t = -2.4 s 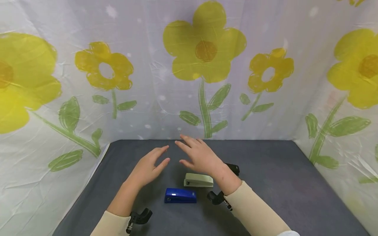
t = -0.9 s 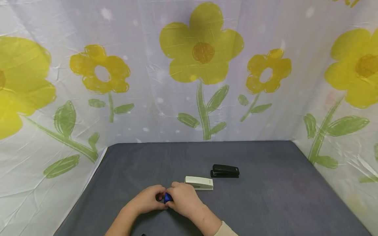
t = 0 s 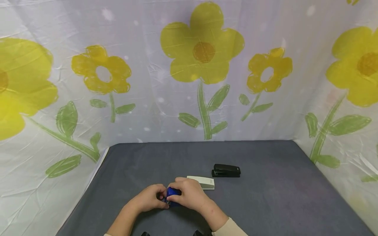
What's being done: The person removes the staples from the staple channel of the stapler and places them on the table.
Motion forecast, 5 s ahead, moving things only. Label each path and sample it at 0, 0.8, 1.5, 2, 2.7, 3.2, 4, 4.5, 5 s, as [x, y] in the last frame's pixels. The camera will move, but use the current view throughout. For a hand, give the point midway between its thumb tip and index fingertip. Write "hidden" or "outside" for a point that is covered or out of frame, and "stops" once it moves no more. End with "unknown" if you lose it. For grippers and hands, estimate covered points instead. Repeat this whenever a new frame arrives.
blue stapler: [175, 197] [180, 200] [183, 200] [187, 199] [188, 199] [188, 198] [186, 198] [184, 198] [183, 198]
right hand: [164, 195] [171, 188] [190, 184] [205, 186] [214, 191] [214, 189] [189, 184] [185, 196] [182, 197]

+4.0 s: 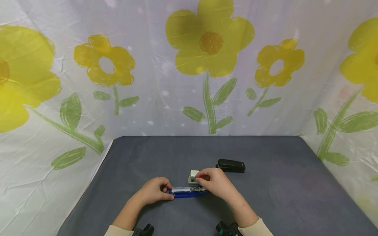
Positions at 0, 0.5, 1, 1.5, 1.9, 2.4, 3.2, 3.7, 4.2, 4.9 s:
strip of staples: [186, 189] [186, 189] [186, 189] [185, 189] [185, 188] [189, 185] [194, 195] [198, 203] stops
right hand: [193, 179] [189, 191] [185, 192] [185, 188] [186, 190] [190, 186] [197, 195] [199, 203] [200, 204] [200, 199]

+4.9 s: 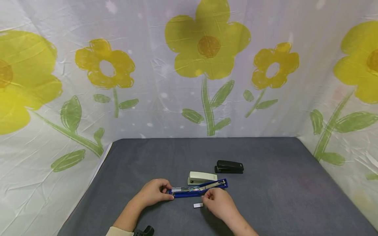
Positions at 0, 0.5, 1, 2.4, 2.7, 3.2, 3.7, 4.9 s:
blue stapler: [190, 192] [189, 192] [183, 193] [178, 195] [178, 195] [183, 194] [185, 190] [190, 192]
strip of staples: [177, 189] [177, 189] [177, 189] [174, 190] [174, 190] [177, 189] [176, 197] [174, 212]
right hand: [199, 199] [192, 189] [180, 189] [174, 189] [174, 189] [177, 188] [177, 197] [177, 214]

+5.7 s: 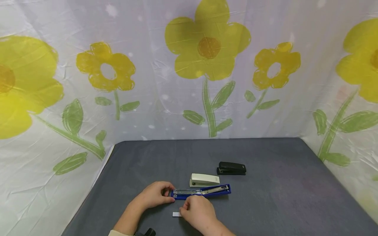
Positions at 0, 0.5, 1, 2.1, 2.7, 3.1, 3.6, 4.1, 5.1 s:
cream stapler: [204, 180] [204, 180] [195, 178] [195, 175] [197, 173] [204, 177] [208, 176] [211, 177] [212, 177]
left hand: [172, 195] [175, 184] [187, 183] [190, 181] stops
right hand: [179, 210] [181, 193] [192, 178] [192, 175] [192, 171] [198, 165] [209, 162] [224, 163] [238, 171]

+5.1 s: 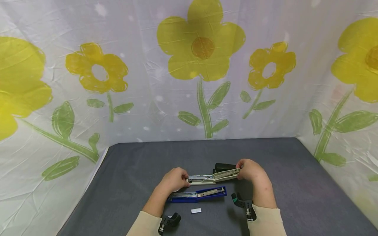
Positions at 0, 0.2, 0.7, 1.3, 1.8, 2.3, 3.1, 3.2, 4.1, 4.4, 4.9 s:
strip of staples: [202, 176] [202, 176] [202, 176] [202, 176] [202, 176] [201, 174] [200, 174] [200, 174] [209, 176] [209, 180] [210, 185]
right hand: [234, 173] [231, 170] [211, 167] [200, 177] [201, 179] [203, 176] [202, 173] [202, 173] [210, 177] [211, 181] [212, 186]

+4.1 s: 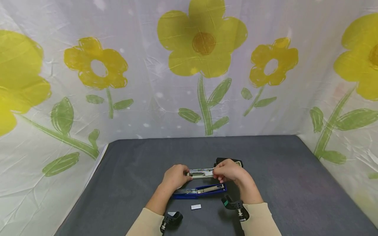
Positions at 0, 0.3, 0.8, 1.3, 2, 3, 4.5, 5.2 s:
cream stapler: [206, 174] [205, 173] [207, 173] [207, 173] [205, 173] [197, 174] stops
strip of staples: [209, 173] [209, 177] [210, 182] [210, 183] [210, 184] [210, 184] [210, 184] hidden
strip of staples: [194, 170] [194, 170] [194, 170] [194, 170] [194, 170] [194, 170] [194, 169] [192, 182]
right hand: [210, 175] [211, 178] [212, 183] [212, 184] [210, 174] [195, 173] [196, 168] [195, 180]

